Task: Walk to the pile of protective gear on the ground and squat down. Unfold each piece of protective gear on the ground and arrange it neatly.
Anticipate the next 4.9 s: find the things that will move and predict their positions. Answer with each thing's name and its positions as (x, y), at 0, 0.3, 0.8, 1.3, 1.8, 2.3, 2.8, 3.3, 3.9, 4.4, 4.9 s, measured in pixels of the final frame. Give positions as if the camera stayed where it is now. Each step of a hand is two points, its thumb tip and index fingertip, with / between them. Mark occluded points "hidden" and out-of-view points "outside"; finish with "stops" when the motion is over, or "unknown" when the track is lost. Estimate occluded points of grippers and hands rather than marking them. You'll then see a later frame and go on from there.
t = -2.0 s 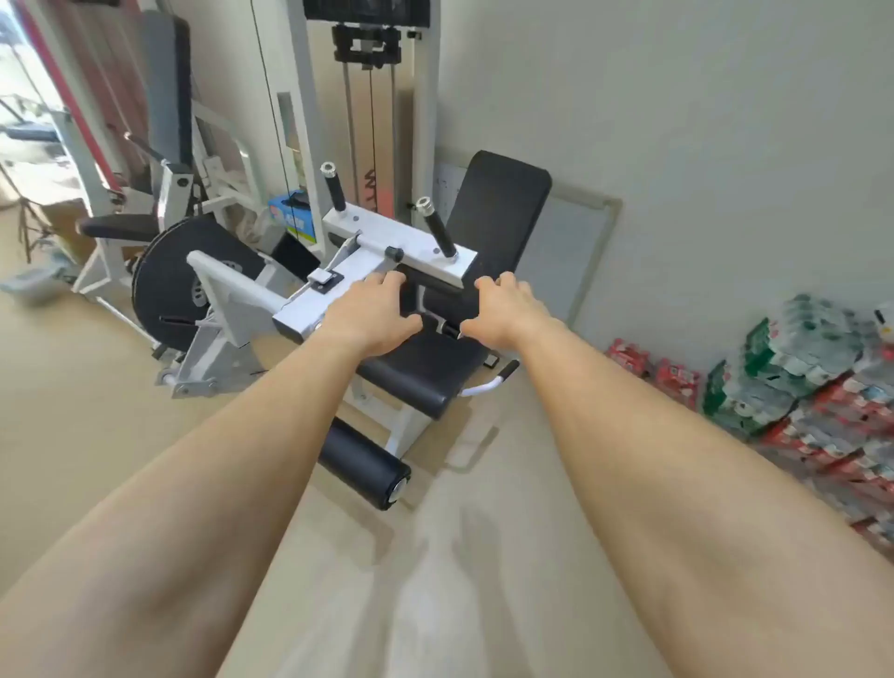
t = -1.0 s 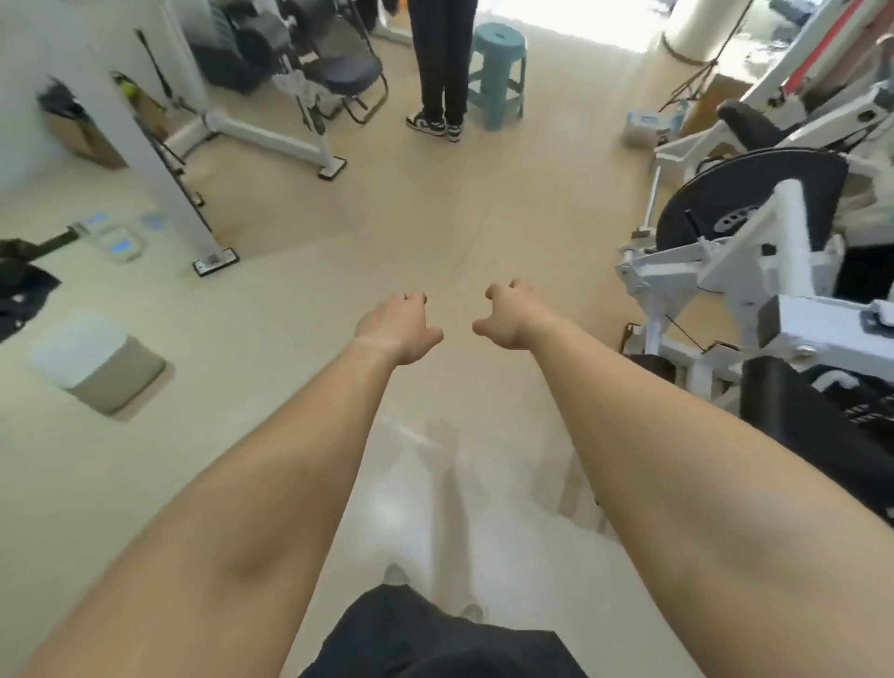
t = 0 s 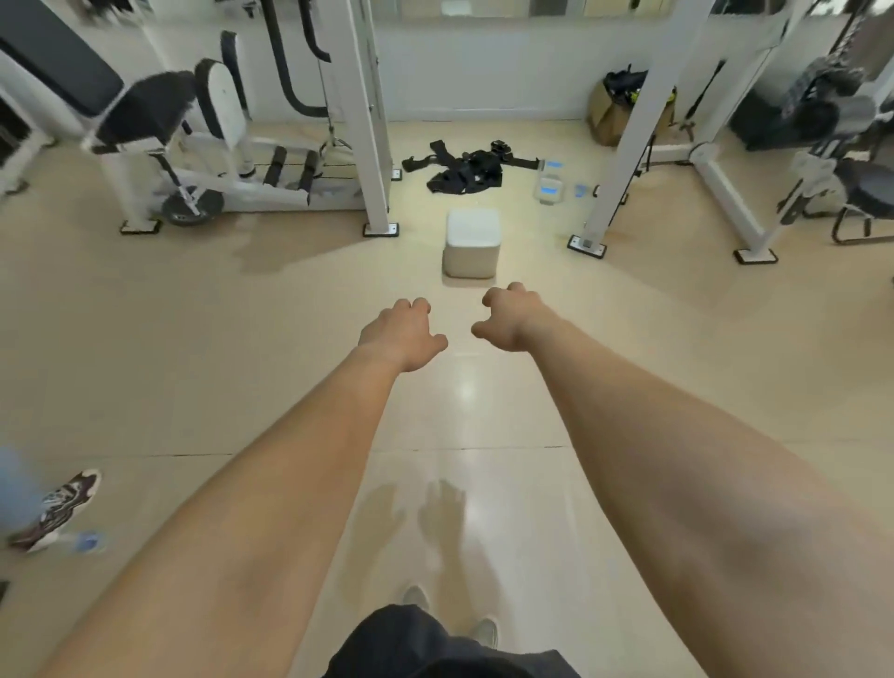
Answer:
left hand: (440, 334)/(423, 308) (423, 272)/(408, 249) (443, 160)/(432, 146) (460, 71)/(450, 65) (476, 21)/(470, 21) (482, 10)/(476, 13) (466, 69)/(462, 70) (460, 136)/(457, 136) (454, 147)/(455, 149) (458, 162)/(457, 163) (463, 155)/(464, 155)
right hand: (480, 324)/(489, 302) (461, 275)/(474, 250) (493, 172)/(502, 161) (492, 76)/(499, 71) (502, 25)/(507, 25) (500, 6)/(504, 10) (483, 70)/(488, 71) (480, 141)/(483, 139) (476, 152)/(478, 153) (475, 164)/(478, 164) (479, 151)/(477, 150)

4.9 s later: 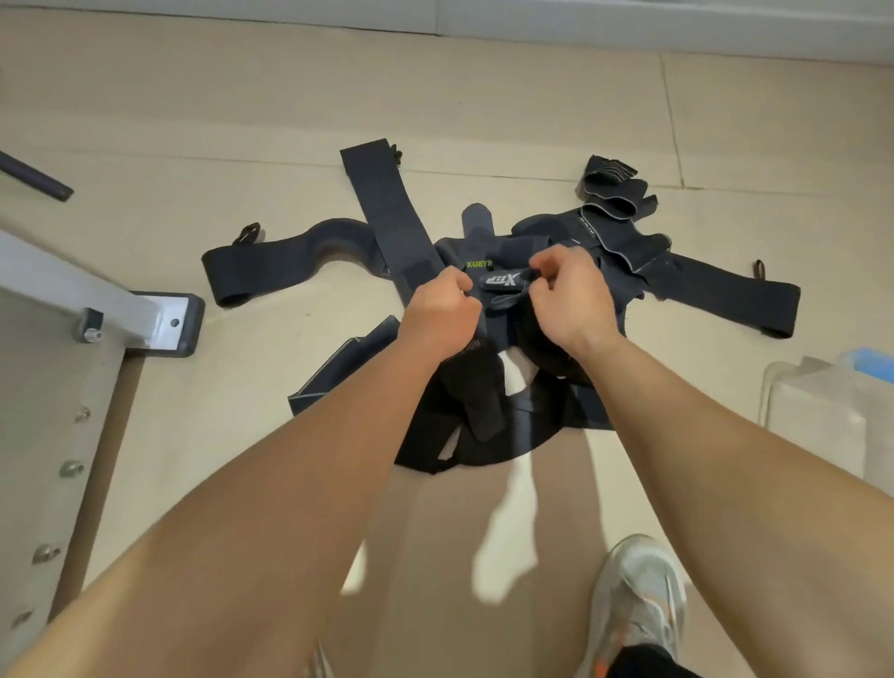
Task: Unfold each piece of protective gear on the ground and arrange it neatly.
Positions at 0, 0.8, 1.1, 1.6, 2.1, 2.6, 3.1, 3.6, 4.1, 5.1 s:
black XTEP wrist wrap: (503, 285) (530, 285) (549, 271) (577, 252) (580, 299) (629, 274) (595, 320) (521, 262) (450, 281) (579, 273)
left hand: (461, 293)/(467, 280) (501, 283)/(501, 265) (517, 259)/(515, 251) (533, 250)/(529, 225) (573, 310)/(546, 295) (491, 330)/(483, 337) (558, 353)/(511, 284) (480, 232)/(514, 220) (263, 188)/(354, 212) (558, 234)/(585, 174)
right hand: (542, 277)/(532, 260) (570, 289)/(562, 267) (588, 274)/(583, 243) (633, 213)/(642, 185) (659, 210)/(688, 198) (732, 240)/(740, 217) (610, 258)/(609, 246) (662, 323)/(607, 256) (591, 314)/(579, 371) (634, 251)/(566, 285)

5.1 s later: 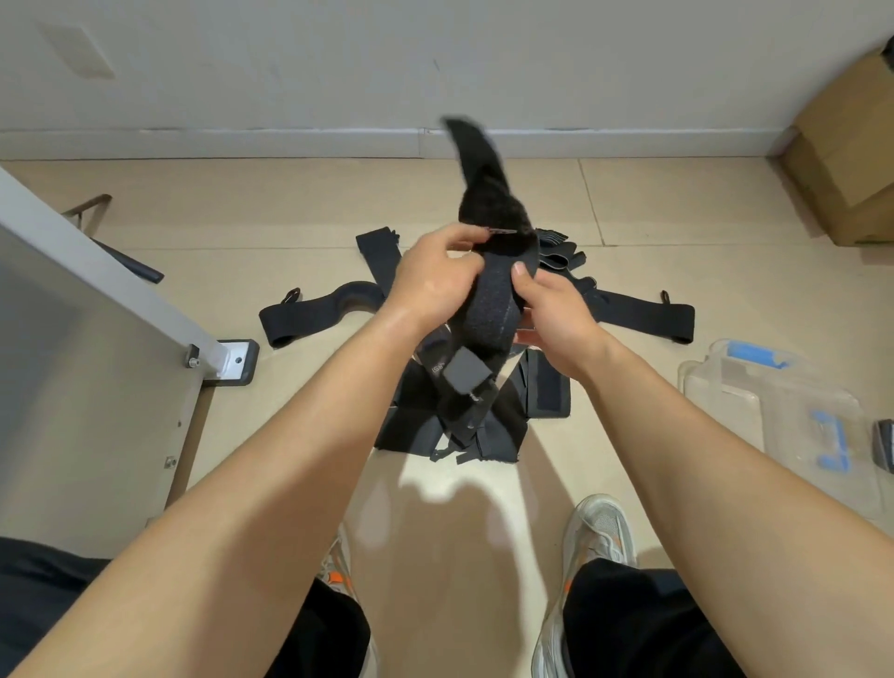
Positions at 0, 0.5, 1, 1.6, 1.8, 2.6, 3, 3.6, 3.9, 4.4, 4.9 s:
black XTEP wrist wrap: (496, 280) (521, 306) (529, 300) (592, 365) (599, 365) (594, 346) (566, 349) (520, 417) (473, 421) (481, 431) (500, 430)
black MCYO wrist wrap: hidden (497, 410) (493, 442) (508, 445) (503, 456) (479, 418) (480, 360) (451, 474) stops
dark gray wrist wrap with white stripes: (405, 419) (405, 419) (405, 419) (405, 419) (405, 419) (405, 419) (405, 419) (405, 419) (369, 391) (377, 392) (367, 421)
left hand: (475, 257)/(487, 231) (470, 382)/(469, 348) (458, 401)/(476, 391) (495, 461)/(485, 426) (501, 466)/(477, 436) (472, 404)/(475, 389) (469, 343)/(480, 318) (391, 476)/(392, 485) (384, 434)/(381, 418) (393, 407)/(395, 405) (369, 417)/(376, 423)
right hand: (515, 264)/(489, 285) (557, 268)/(529, 278) (567, 266)/(546, 269) (611, 369)/(611, 355) (620, 349)/(616, 349) (615, 340)/(607, 315) (588, 334)/(572, 317) (527, 402)/(527, 412) (481, 407)/(484, 411) (496, 428)/(488, 432) (516, 416)/(520, 420)

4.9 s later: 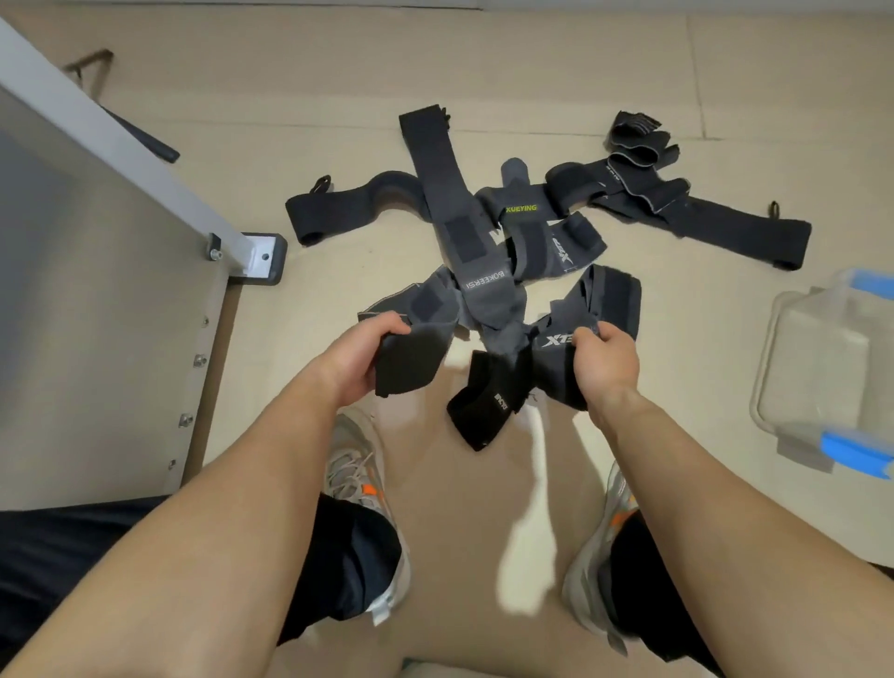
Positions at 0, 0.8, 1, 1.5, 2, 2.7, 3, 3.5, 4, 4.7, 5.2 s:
black XTEP wrist wrap: (562, 356) (620, 307) (614, 306) (654, 262) (658, 180) (632, 232) (628, 230) (605, 237) (649, 194) (664, 175) outside
black XTEP wrist wrap: (555, 247) (572, 243) (559, 253) (576, 189) (569, 147) (589, 157) (587, 151) (583, 151) (612, 106) (613, 108) outside
black XUEYING wrist wrap with yellow lettering: (520, 207) (520, 207) (520, 207) (520, 207) (520, 207) (521, 264) (527, 267) (478, 285) (423, 344) (476, 345) (476, 345)
left hand: (412, 330)/(418, 338) (565, 271)/(553, 238) (557, 279)/(533, 239) (587, 166)/(539, 177) (571, 35)/(567, 80) (553, 232)/(552, 196) (558, 253)/(541, 235) (483, 259)/(463, 266) (440, 276)/(414, 280) (594, 26)/(604, 42) outside
right hand: (582, 342)/(589, 346) (644, 308)/(633, 291) (636, 304)/(626, 290) (681, 247)/(673, 237) (644, 94)/(646, 110) (642, 130)/(628, 144) (632, 133)/(618, 149) (620, 129)/(627, 159) (667, 72)/(660, 92) (715, 30)/(688, 96) outside

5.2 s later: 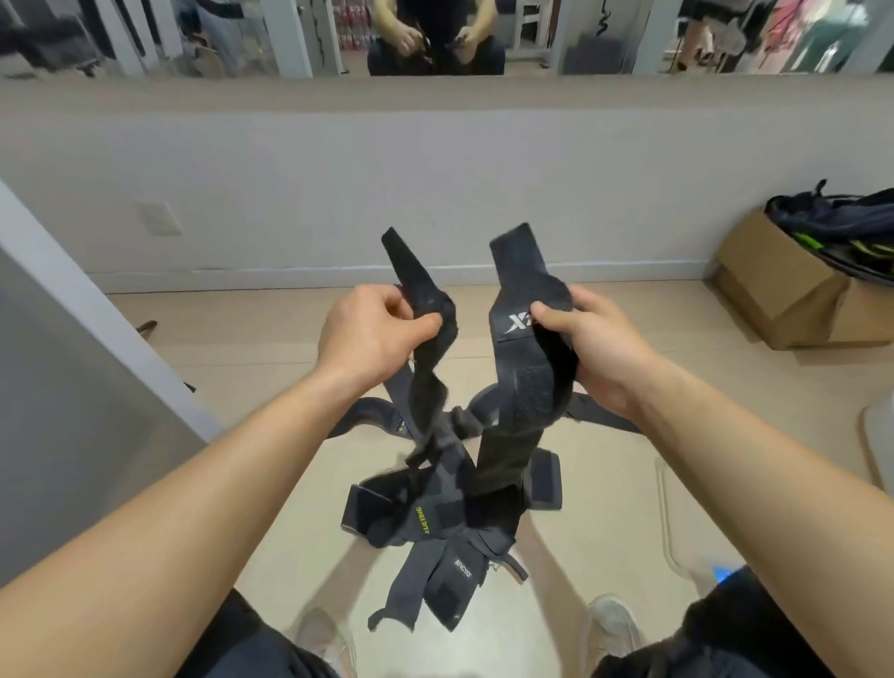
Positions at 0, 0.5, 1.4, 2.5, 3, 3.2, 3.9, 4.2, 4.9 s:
black XTEP wrist wrap: (531, 350) (485, 345) (507, 360) (480, 381) (464, 351) (484, 338) (517, 347) (571, 417) (603, 497)
black XTEP wrist wrap: (430, 335) (434, 350) (445, 366) (455, 368) (447, 358) hidden hidden hidden hidden
left hand: (436, 314)/(411, 332) (452, 292)/(443, 322) (447, 303)/(466, 300) (459, 317)/(468, 315) (437, 280)/(451, 288) (501, 332)/(503, 334) (512, 425)/(505, 412) (548, 517)/(544, 508) (567, 552)/(572, 542)
right hand: (532, 307)/(523, 301) (493, 308)/(476, 295) (499, 305)/(488, 298) (470, 312)/(491, 324) (469, 307)/(458, 301) (505, 284)/(494, 285) (535, 294)/(537, 266) (614, 343)/(621, 310) (631, 457)/(642, 425)

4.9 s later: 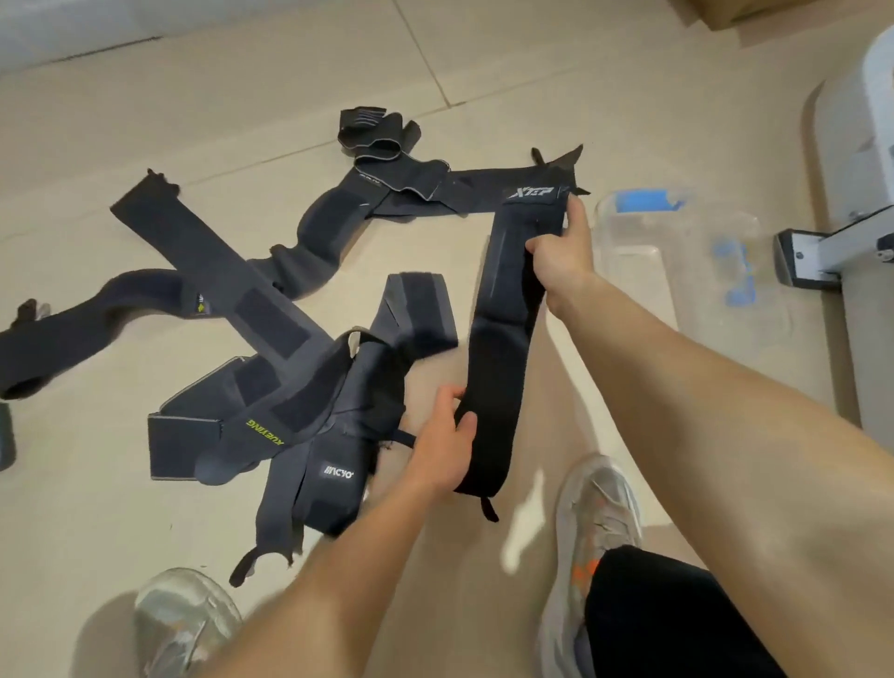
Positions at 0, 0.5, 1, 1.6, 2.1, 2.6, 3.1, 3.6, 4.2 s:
black XTEP wrist wrap: (506, 322) (499, 322) (497, 349) (509, 344) (503, 342) (480, 355) stops
black MCYO wrist wrap: (339, 472) (339, 472) (339, 472) (339, 472) (339, 472) (332, 480) (337, 483) (376, 484) (376, 484)
black XUEYING wrist wrap with yellow lettering: (272, 426) (272, 426) (272, 426) (272, 426) (272, 426) (272, 426) (272, 426) (316, 414) (262, 408)
left hand: (468, 410)/(473, 395) (481, 433)/(469, 393) (475, 453)/(458, 393) (481, 422)/(476, 378) (425, 425)/(419, 386) (279, 528)/(281, 500) (312, 478)/(302, 468) (271, 440)/(258, 430) (193, 424)/(179, 445)
right hand: (538, 255)/(549, 199) (534, 240)/(550, 195) (508, 280)/(563, 247) (493, 320)/(511, 301) (467, 352)/(483, 316) (384, 464)/(373, 457) (331, 464)/(367, 443) (338, 425)/(341, 382) (262, 409)/(263, 426)

